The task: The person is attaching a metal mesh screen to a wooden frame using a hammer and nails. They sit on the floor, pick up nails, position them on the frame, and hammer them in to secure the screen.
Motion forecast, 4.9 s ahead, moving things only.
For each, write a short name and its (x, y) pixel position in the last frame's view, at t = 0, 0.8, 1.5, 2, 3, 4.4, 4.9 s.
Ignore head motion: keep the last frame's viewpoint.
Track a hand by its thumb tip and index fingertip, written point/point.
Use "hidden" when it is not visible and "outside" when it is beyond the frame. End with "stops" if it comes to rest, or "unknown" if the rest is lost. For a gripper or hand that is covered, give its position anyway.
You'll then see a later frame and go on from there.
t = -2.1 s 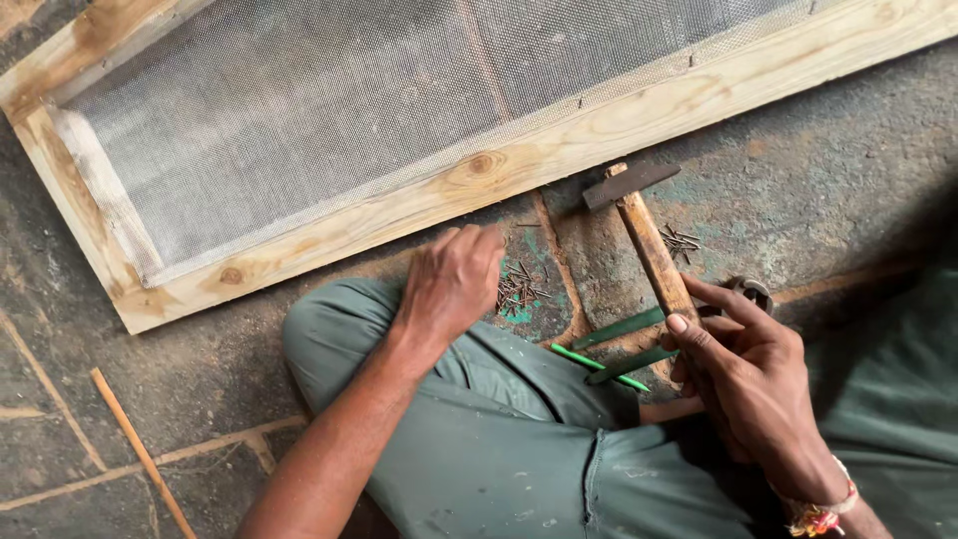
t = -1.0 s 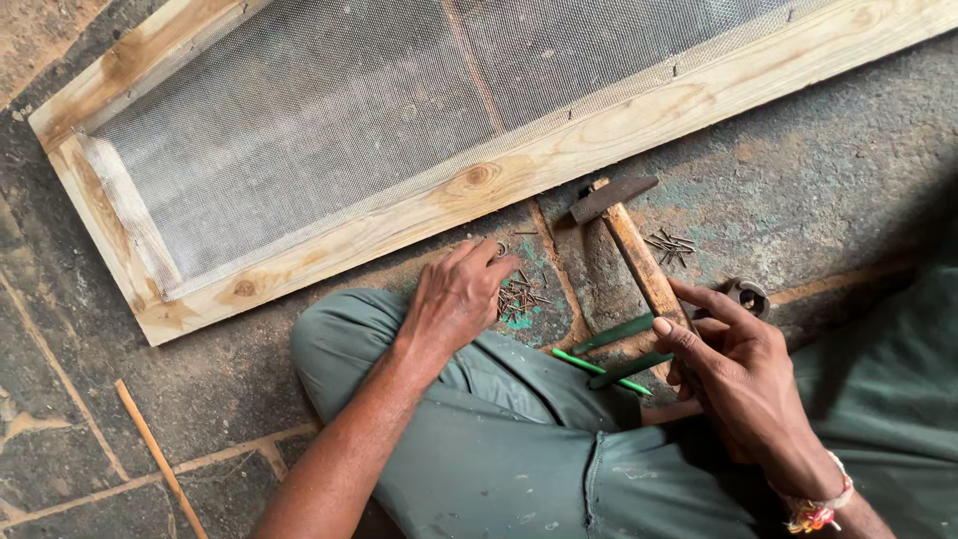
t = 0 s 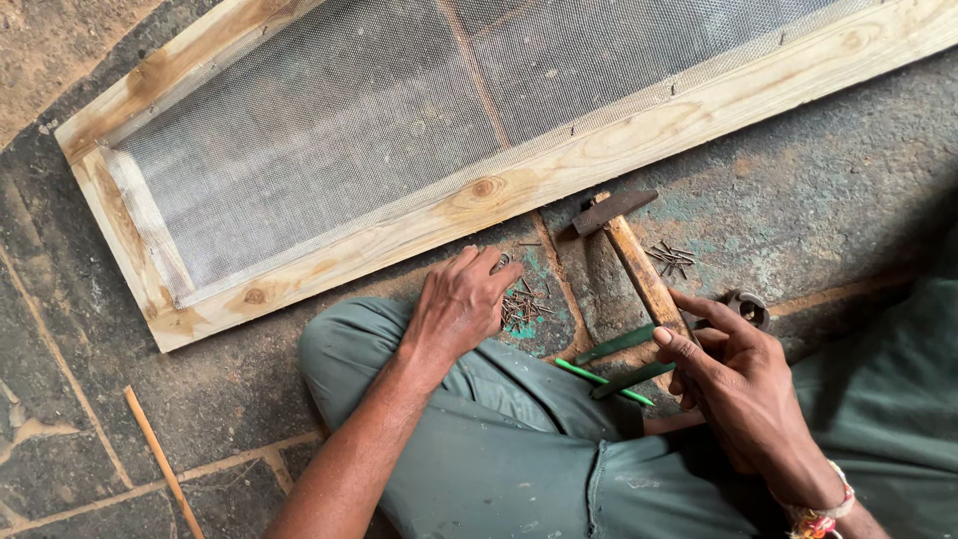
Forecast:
wooden-handled hammer: (653, 292) (662, 239) (688, 241) (688, 241) (668, 242) (597, 29) (611, 73)
small metal nail: hidden (489, 197) (584, 277) (498, 164) (496, 133) (510, 138) (508, 138)
left hand: (491, 287)/(513, 268) (493, 181)/(496, 162) (604, 237)/(610, 225) (491, 133)/(488, 132) (476, 103)/(469, 108) (460, 119)/(449, 108) (452, 111)/(450, 115)
right hand: (662, 337)/(666, 300) (672, 283)/(679, 257) (621, 307)/(585, 251) (664, 279)/(693, 205) (663, 287)/(689, 245) (588, 59)/(565, 8) (595, 108)/(591, 28)

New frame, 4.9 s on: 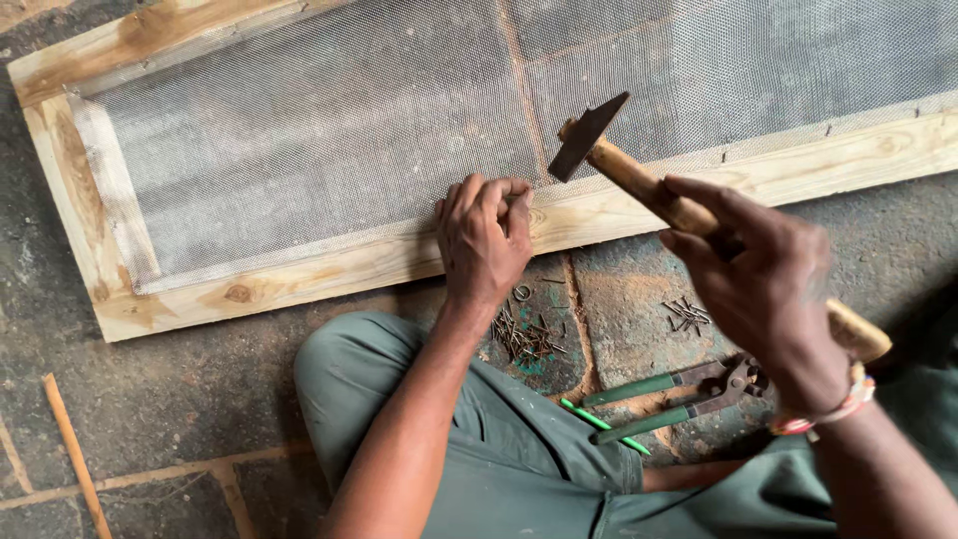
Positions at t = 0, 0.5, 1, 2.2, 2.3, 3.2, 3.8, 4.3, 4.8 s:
wooden-handled hammer: (681, 213) (648, 211) (652, 207) (629, 214) (644, 177) (644, 233) (726, 384) (757, 377) (772, 381)
left hand: (522, 194)/(518, 196) (513, 177)/(513, 180) (509, 172)/(508, 168) (428, 116)/(394, 87) (430, 119)/(398, 90) (455, 138)/(426, 111) (562, 324)/(565, 313) (588, 324)/(583, 319) (657, 218)/(658, 205)
right hand: (664, 237)/(675, 179) (637, 216)/(630, 183) (641, 212)/(639, 182) (622, 214)/(619, 183) (628, 206)/(633, 176) (650, 239)/(622, 205) (724, 433)/(739, 378) (752, 422)/(774, 369) (763, 426)/(787, 375)

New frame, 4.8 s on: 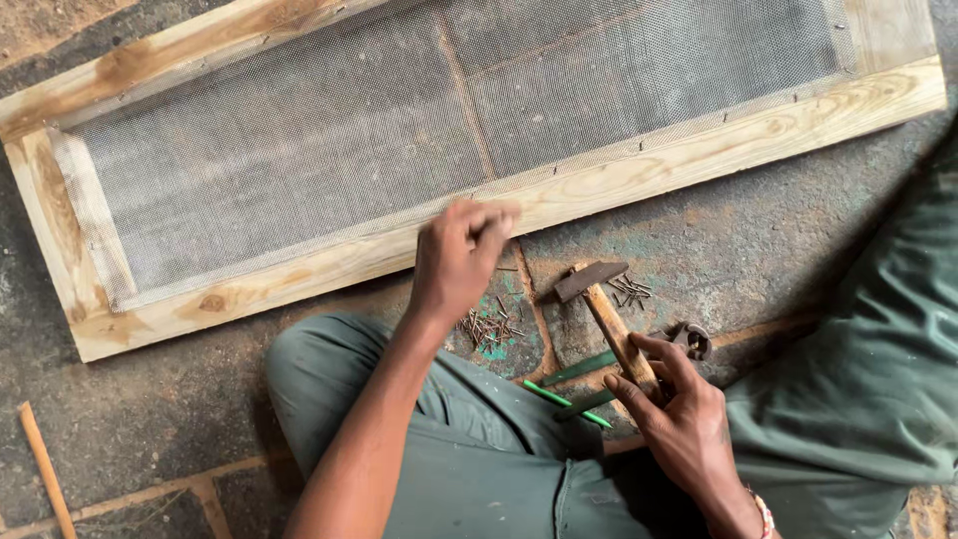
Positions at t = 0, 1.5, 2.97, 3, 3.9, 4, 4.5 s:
wooden-handled hammer: (624, 347) (651, 299) (581, 196) (578, 219) (575, 189) (570, 197) (558, 216)
small metal nail: (509, 214) (505, 180) stops
left hand: (507, 223)/(511, 213) (503, 174)/(498, 168) (459, 191)/(439, 159) (459, 190)/(438, 159) (443, 186)/(424, 145) (440, 183)/(420, 145) (438, 182)/(414, 148)
right hand: (612, 382)/(636, 341) (646, 321)/(668, 271) (572, 219)/(551, 175) (569, 224)/(547, 179) (564, 191)/(545, 157) (561, 211)/(533, 177) (559, 234)/(520, 194)

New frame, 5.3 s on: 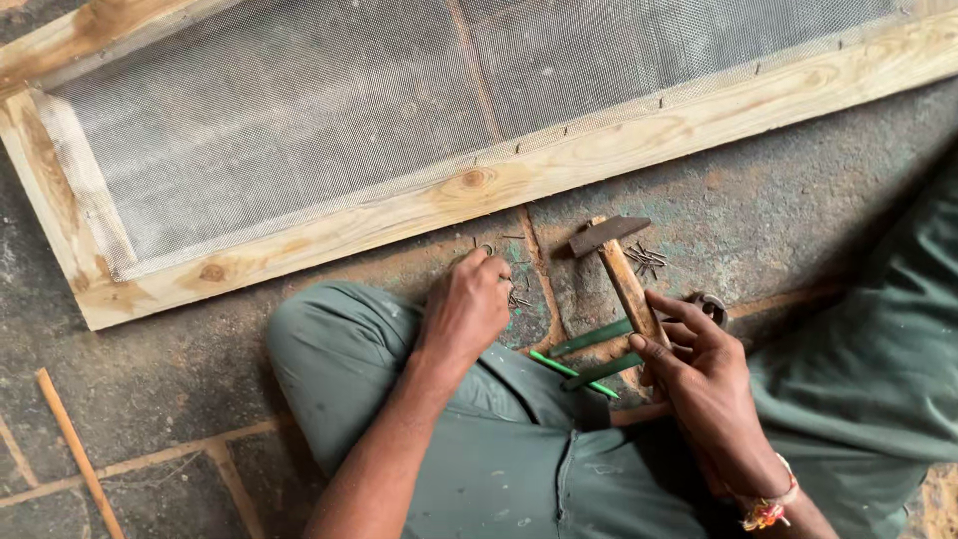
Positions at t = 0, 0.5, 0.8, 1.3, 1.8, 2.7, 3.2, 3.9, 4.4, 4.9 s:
wooden-handled hammer: (641, 314) (638, 317) (637, 316) (641, 317) (642, 319) (674, 320) stops
small metal nail: hidden hidden hidden hidden hidden hidden hidden hidden (609, 250) (691, 35)
left hand: (504, 280)/(502, 274) (501, 288)/(502, 278) (518, 298)/(511, 293) (516, 290)/(512, 282) (519, 290)/(512, 286) (613, 286)/(610, 279) (554, 269)/(551, 259) (565, 271)/(558, 261) (608, 247)/(601, 247) (684, 45)/(691, 24)
right hand: (636, 342)/(644, 296) (635, 342)/(646, 296) (633, 342)/(644, 295) (642, 344)/(652, 297) (645, 349)/(655, 302) outside unknown

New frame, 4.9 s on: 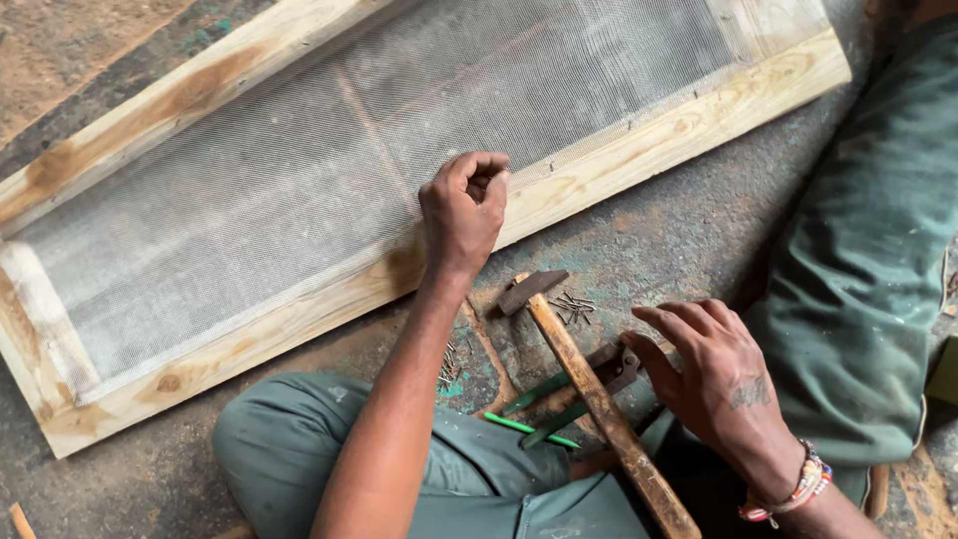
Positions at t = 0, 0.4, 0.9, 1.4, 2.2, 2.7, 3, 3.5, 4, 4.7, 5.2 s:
wooden-handled hammer: (590, 389) (590, 389) (590, 389) (589, 373) (597, 374) (652, 283) (638, 259) (615, 153) (614, 128) (607, 167) (623, 193)
small metal nail: (504, 168) (501, 173) (506, 174) (480, 194) (518, 170) (523, 172) (520, 168) (516, 168) (518, 170) (520, 173) (518, 180)
left hand: (501, 176)/(502, 159) (497, 186)/(511, 159) (506, 182)/(513, 169) (457, 212)/(458, 201) (481, 181)/(484, 175) (491, 178)/(498, 173) (488, 171)/(491, 168) (484, 167)/(460, 145) (477, 171)/(449, 145) (485, 175)/(458, 164) (453, 178)/(429, 161)
right hand: (631, 346)/(638, 309) (636, 345)/(639, 312) (630, 362)/(631, 326) (577, 422)/(595, 356) (570, 418)/(569, 377) (622, 342)/(638, 278) (603, 294)/(616, 234) (588, 164)/(571, 130) (628, 128)/(562, 109) (576, 195)/(552, 160) (583, 220)/(565, 187)

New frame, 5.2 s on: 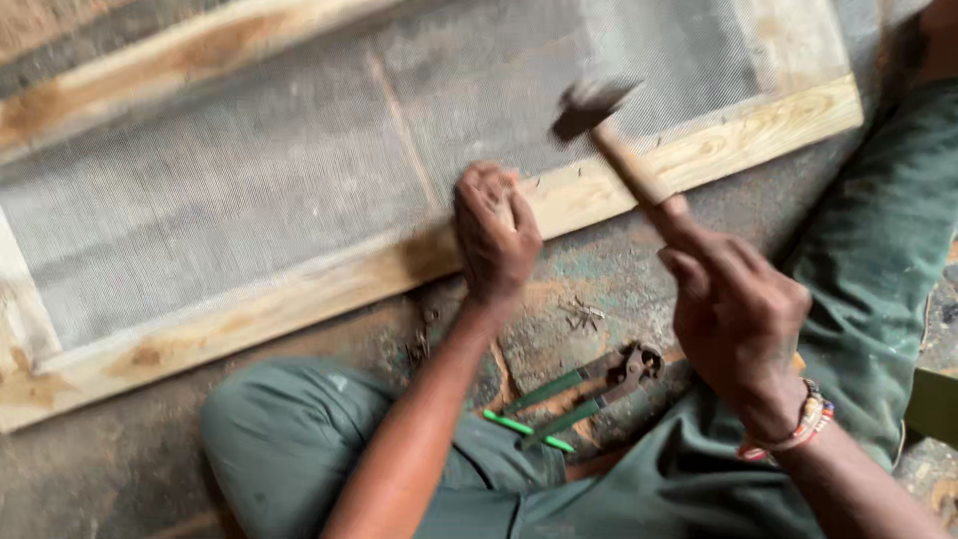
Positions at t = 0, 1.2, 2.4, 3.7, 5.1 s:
wooden-handled hammer: (671, 219) (653, 233) (652, 310) (676, 398) (703, 414)
left hand: (507, 183)/(486, 163) (474, 186)/(456, 164) (454, 194)/(428, 167) (470, 416)/(470, 410) (509, 423)/(504, 422)
right hand: (667, 247)/(658, 212) (656, 243)/(651, 200) (654, 335)/(662, 290) (659, 415)/(684, 373) (693, 436)/(714, 387)

